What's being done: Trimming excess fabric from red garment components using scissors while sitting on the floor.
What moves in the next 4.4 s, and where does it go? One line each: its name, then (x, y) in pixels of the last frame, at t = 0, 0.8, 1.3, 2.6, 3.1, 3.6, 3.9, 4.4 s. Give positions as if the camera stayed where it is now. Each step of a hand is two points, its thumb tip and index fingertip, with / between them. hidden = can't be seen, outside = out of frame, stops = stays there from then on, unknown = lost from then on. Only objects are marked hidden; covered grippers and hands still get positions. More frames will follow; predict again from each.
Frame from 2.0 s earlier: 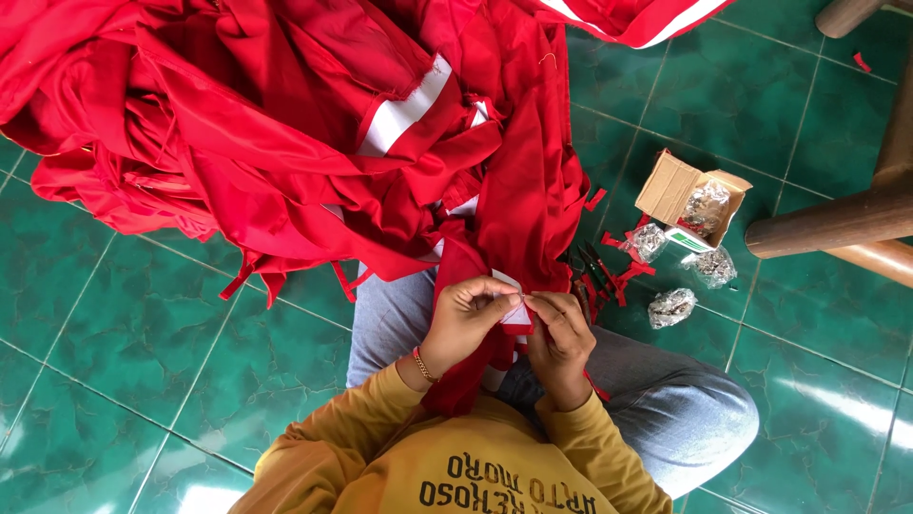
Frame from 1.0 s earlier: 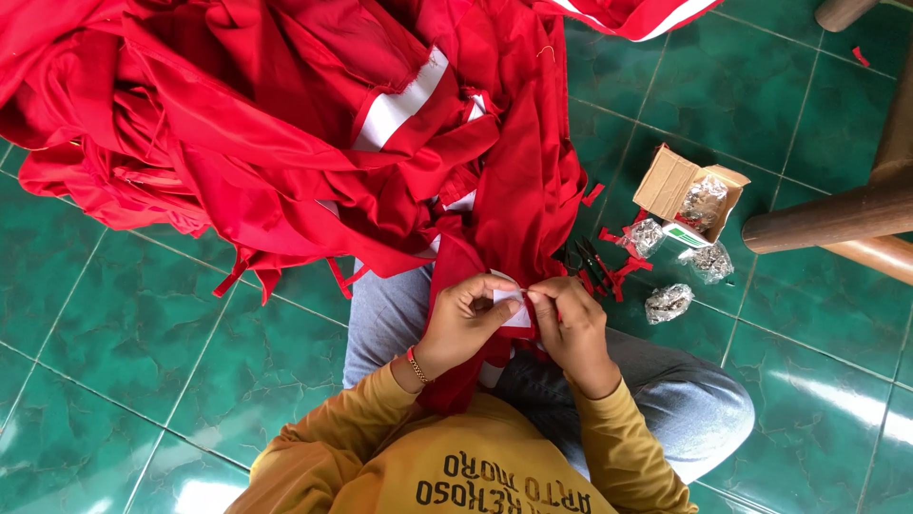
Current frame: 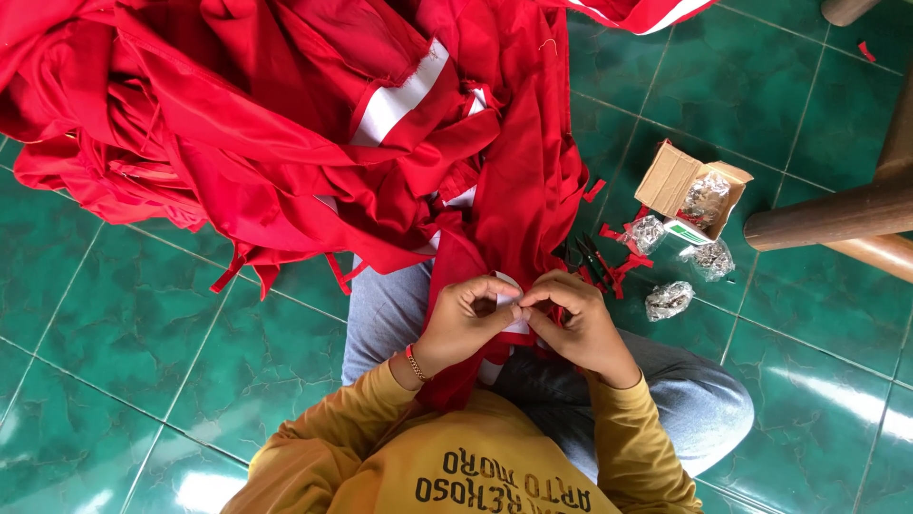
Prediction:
right hand: (521, 310)/(519, 306) (531, 317)/(536, 296) (529, 312)/(526, 298) (526, 305)/(525, 309) (532, 302)/(529, 307) (524, 303)/(520, 305) stops

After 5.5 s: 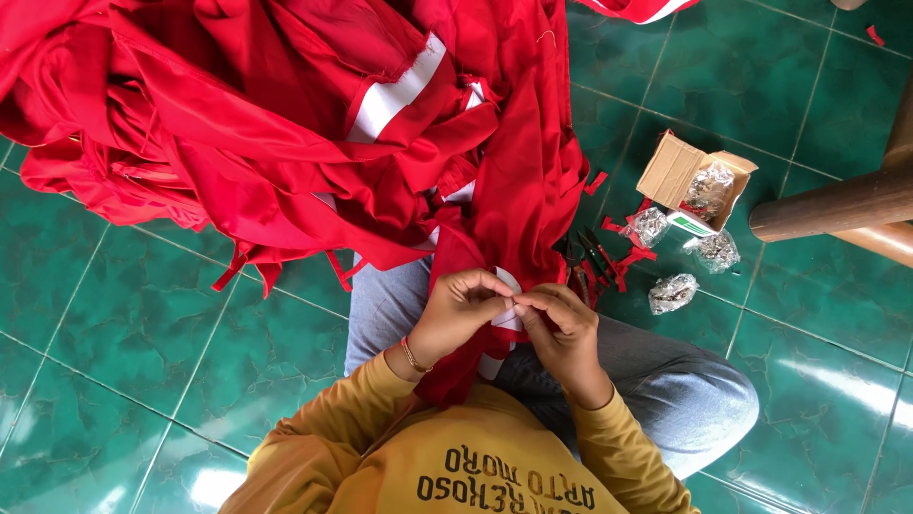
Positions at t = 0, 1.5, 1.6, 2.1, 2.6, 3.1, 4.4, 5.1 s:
red garment with white waistband: (511, 240) (511, 240) (512, 241) (518, 239) (512, 239) (495, 221) stops
left hand: (511, 301)/(516, 292) (498, 287)/(502, 275) (502, 293)/(514, 285) (513, 300)/(521, 290) (451, 194)/(441, 182) (498, 273)/(504, 259) (509, 277)/(507, 270) (514, 270)/(521, 260)
right hand: (518, 303)/(515, 296) (525, 312)/(525, 283) (528, 300)/(525, 278) (532, 293)/(538, 272) (557, 276)/(576, 278) (573, 275)/(575, 280) (566, 350)/(527, 348) (534, 344)/(533, 351)

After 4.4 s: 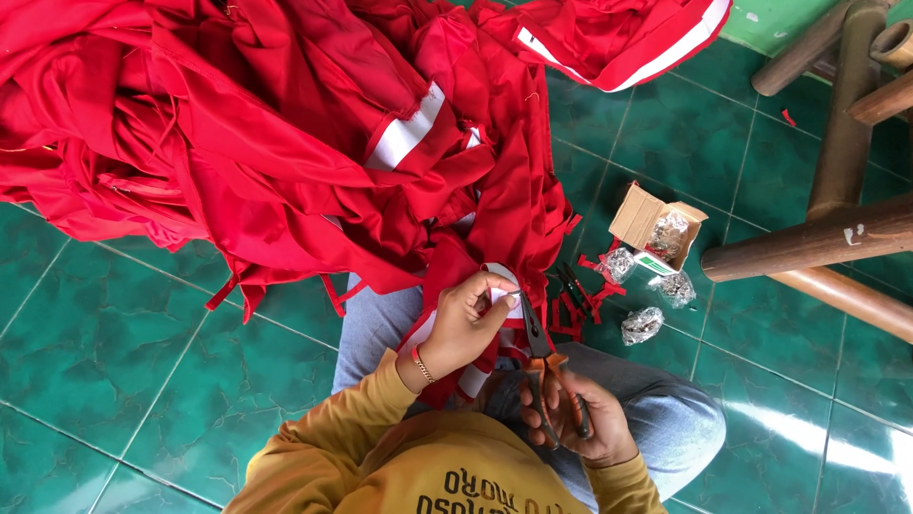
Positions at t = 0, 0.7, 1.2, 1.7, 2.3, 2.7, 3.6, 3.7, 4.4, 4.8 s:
red garment with white waistband: (499, 246) (502, 247) (505, 247) (503, 248) (503, 249) (510, 248) (517, 263) (542, 229) (583, 53) (572, 134)
orange-handled pliers: (544, 360) (545, 343) (553, 364) (566, 341) (546, 352) (542, 338) (587, 365) (605, 310) (662, 95) (560, 225)
left hand: (513, 300)/(513, 293) (516, 294)/(523, 285) (523, 295)/(529, 280) (525, 302)/(532, 283) (513, 299)/(528, 286) (527, 287)/(536, 267) (563, 196)/(570, 192) (632, 114)/(623, 117) (580, 108)/(563, 126) (535, 227)/(538, 229)
right hand: (563, 370)/(525, 369) (531, 366)/(530, 372) (552, 398)/(531, 384) (568, 373)/(575, 363) (542, 371)/(540, 381) (540, 359)/(522, 351) (606, 387)/(590, 376) (612, 325)/(621, 323) (654, 102)/(673, 118) (558, 230)/(557, 230)

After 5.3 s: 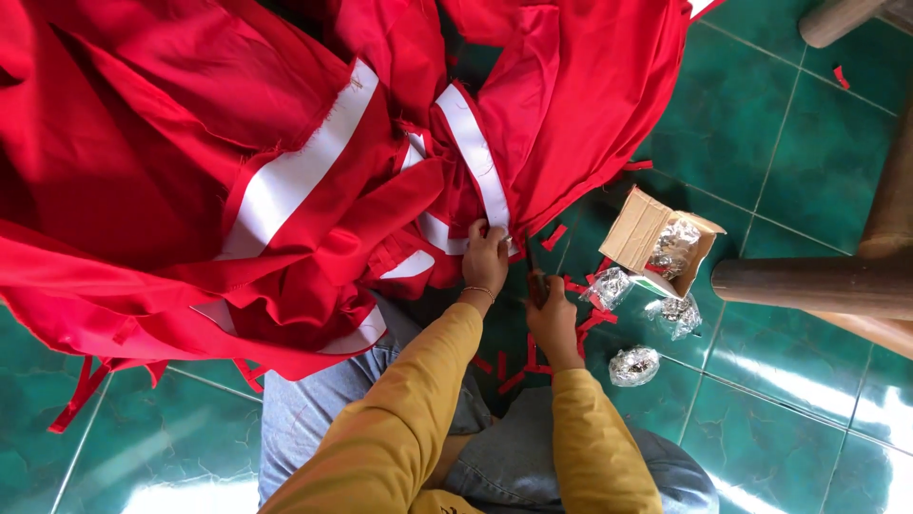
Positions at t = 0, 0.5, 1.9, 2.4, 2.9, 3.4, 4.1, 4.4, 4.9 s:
orange-handled pliers: (534, 274) (522, 273) (520, 272) (519, 268) (517, 272) (523, 266) (518, 273) (520, 270) (555, 270)
right hand: (528, 300)/(544, 282) (521, 299)/(533, 281) (523, 301)/(533, 287) (518, 297)/(529, 281) (518, 301)/(527, 290) (521, 296)/(534, 280) (520, 302)/(530, 286) (519, 295)/(529, 284) (538, 278)/(555, 279)

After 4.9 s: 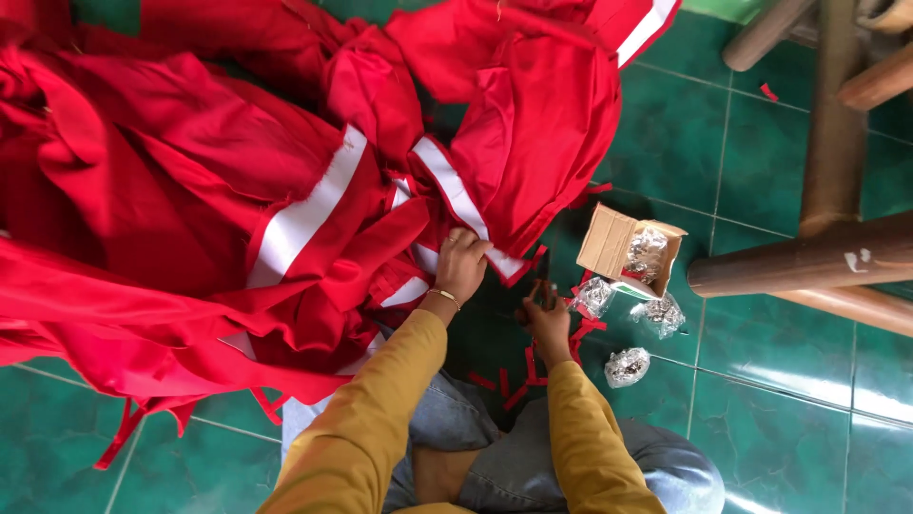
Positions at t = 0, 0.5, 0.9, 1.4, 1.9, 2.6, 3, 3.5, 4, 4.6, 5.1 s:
red garment with white waistband: (521, 157) (543, 202) (429, 276) (435, 275) (444, 285) (472, 298) (483, 299) (473, 300) (471, 307) (471, 306) (468, 300)
orange-handled pliers: (541, 287) (534, 307) (536, 327) stops
black thread snips: hidden hidden (546, 327) (541, 342) (535, 363) (558, 382) (552, 404) (562, 358) (561, 392) (551, 393) (537, 381)
left hand: (483, 256)/(491, 247) (467, 207)/(475, 205) (245, 340)/(243, 339) (316, 372)/(329, 358) (473, 353)/(465, 327) (508, 379)/(510, 369) (514, 374)/(514, 366) (507, 388)/(504, 360) (508, 398)/(539, 377) (509, 395)/(536, 370) (508, 377)/(513, 381)
right hand: (526, 296)/(543, 296) (528, 303)/(550, 288) (555, 339)/(561, 333) (563, 332)/(565, 333) (542, 372)/(513, 362) (533, 380)/(529, 384) (530, 388)/(533, 391) (539, 361)/(538, 370) (565, 390)/(560, 370) (540, 399)/(549, 384) (522, 387)/(518, 379)

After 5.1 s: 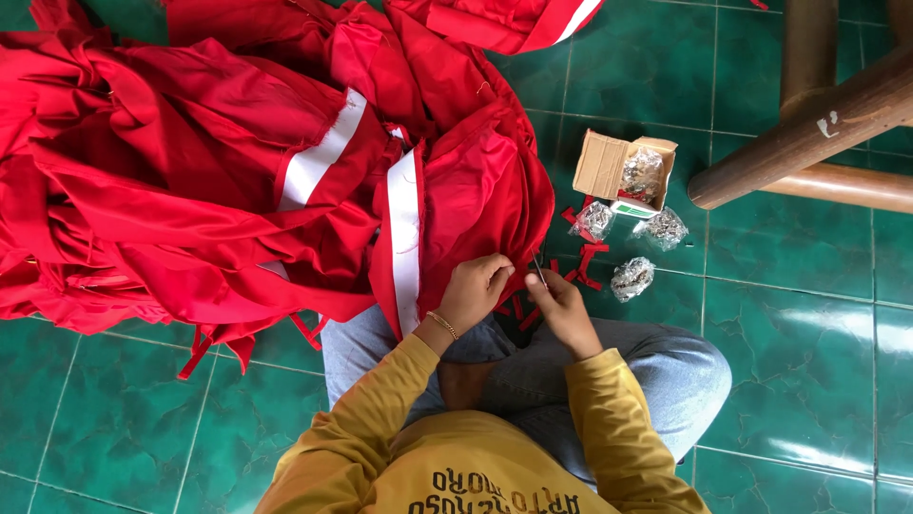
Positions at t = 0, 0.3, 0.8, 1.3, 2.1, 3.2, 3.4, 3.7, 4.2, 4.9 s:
red garment with white waistband: (468, 203) (467, 202) (467, 202) (468, 202) (463, 193) (428, 293) (425, 294) (439, 294) stops
black thread snips: (541, 274) (546, 282) (543, 281) (522, 283) hidden hidden hidden hidden hidden (568, 271)
left hand: (512, 268)/(516, 270) (506, 268)/(504, 268) (506, 266)/(504, 267) (514, 271)/(506, 269) (489, 209)/(483, 173) (354, 268)/(352, 242) (373, 298)/(367, 233) (426, 271)/(420, 253) (419, 273)/(420, 279) (464, 290)/(464, 281)
right hand: (526, 277)/(524, 278) (536, 286)/(545, 283) (531, 283)/(541, 280) (521, 295)/(535, 286) (538, 307)/(545, 274) (495, 199)/(496, 210) (490, 226)/(494, 239) (492, 256)/(494, 273) (533, 299)/(547, 279) (573, 289)/(574, 237)

